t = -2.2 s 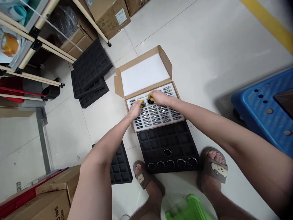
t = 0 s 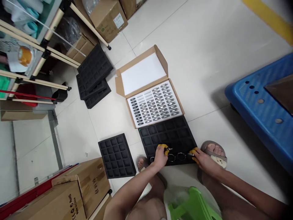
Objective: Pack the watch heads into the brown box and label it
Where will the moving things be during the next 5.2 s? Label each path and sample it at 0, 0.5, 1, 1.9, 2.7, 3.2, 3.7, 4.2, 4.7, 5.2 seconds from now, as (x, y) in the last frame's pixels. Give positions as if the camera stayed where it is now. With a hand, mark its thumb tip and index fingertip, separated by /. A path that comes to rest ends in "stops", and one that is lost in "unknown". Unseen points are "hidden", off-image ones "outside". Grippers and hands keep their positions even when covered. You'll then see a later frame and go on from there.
round watch head: (168, 150) (138, 100) (141, 99) hidden hidden hidden hidden hidden hidden hidden
round watch head: (191, 155) (150, 95) (147, 95) hidden hidden hidden hidden hidden hidden hidden
round watch head: (152, 159) (152, 159) (152, 159) (152, 159) (153, 161) (137, 101) (141, 96) hidden hidden hidden
round watch head: (181, 156) (181, 156) (181, 156) (181, 156) (181, 158) (151, 93) (148, 93) hidden hidden hidden
left hand: (166, 151)/(168, 147) (137, 102)/(140, 96) (139, 103)/(143, 99) (141, 115)/(145, 110) (152, 166)/(153, 161) (136, 102)/(138, 97) (138, 99)/(143, 96) (140, 99)/(142, 99) (142, 123)/(146, 120) (161, 165)/(160, 159)
right hand: (194, 157)/(188, 155) (153, 96)/(151, 92) (151, 95)/(147, 93) (159, 112)/(157, 110) (178, 160)/(177, 155) (153, 93)/(151, 90) (150, 93)/(147, 91) (149, 96)/(151, 96) (169, 138)/(163, 136) (175, 162)/(170, 153)

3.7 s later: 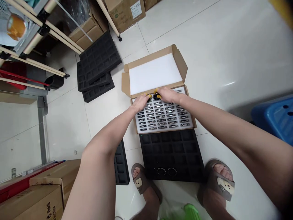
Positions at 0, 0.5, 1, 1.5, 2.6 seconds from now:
round watch head: (161, 172) (161, 172) (161, 172) (160, 174) (147, 96)
left hand: (145, 101)/(150, 99) (147, 102)/(148, 102) (146, 130)/(151, 127) (159, 179)/(159, 171) (144, 98)/(150, 94)
right hand: (160, 97)/(156, 94) (157, 100)/(159, 100) (176, 154)/(170, 150) (177, 179)/(171, 166) unknown

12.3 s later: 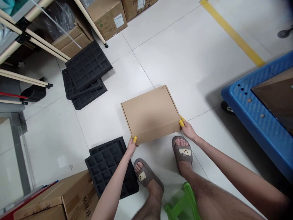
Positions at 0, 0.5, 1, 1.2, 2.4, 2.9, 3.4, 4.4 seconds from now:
brown cardboard box: (152, 114) (151, 113) (151, 112) (150, 111) (151, 110) (156, 124) stops
black marker pen: hidden hidden hidden hidden hidden outside outside (153, 104)
right hand: (180, 121)/(177, 117) (181, 125)/(181, 115) (180, 124)/(176, 114) (179, 122)/(175, 113) (180, 120)/(177, 110) (216, 150)/(213, 141) outside (148, 111)/(151, 111)

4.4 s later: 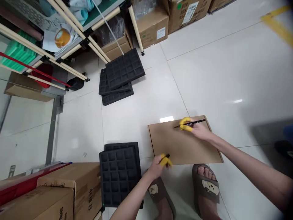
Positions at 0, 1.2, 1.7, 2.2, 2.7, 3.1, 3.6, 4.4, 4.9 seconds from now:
black marker pen: (190, 123) (163, 134) (165, 131) (167, 131) (167, 131) (168, 133) stops
left hand: (167, 158)/(168, 165) (167, 155)/(168, 153) (167, 156)/(167, 152) (167, 156)/(167, 152) (167, 156)/(167, 152) (167, 155)/(168, 152) (168, 163)/(169, 157) stops
right hand: (179, 128)/(181, 128) (159, 132)/(158, 133) (161, 130)/(160, 129) (163, 130)/(163, 129) (164, 129)/(164, 129) (165, 131)/(164, 131) stops

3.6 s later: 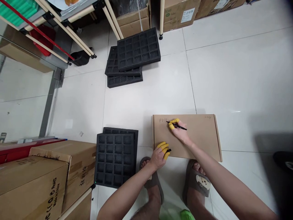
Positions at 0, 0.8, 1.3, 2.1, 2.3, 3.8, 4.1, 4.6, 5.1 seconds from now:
black marker pen: (177, 125) (176, 124) (176, 126) (176, 127) (177, 126) (170, 124) (170, 129) stops
black pen cap: (168, 150) (168, 150) (168, 151) (168, 150) (168, 150) (167, 152) (165, 156) stops
left hand: (168, 154)/(170, 149) (168, 154)/(170, 149) (168, 154)/(170, 149) (168, 154)/(170, 149) (168, 154)/(170, 149) (166, 154)/(168, 150) (165, 159)/(167, 154) stops
right hand: (171, 124)/(170, 123) (170, 122)/(170, 122) (170, 123)/(169, 123) (170, 124)/(169, 124) (170, 124)/(169, 124) (163, 124)/(162, 124) (163, 128)/(162, 128) stops

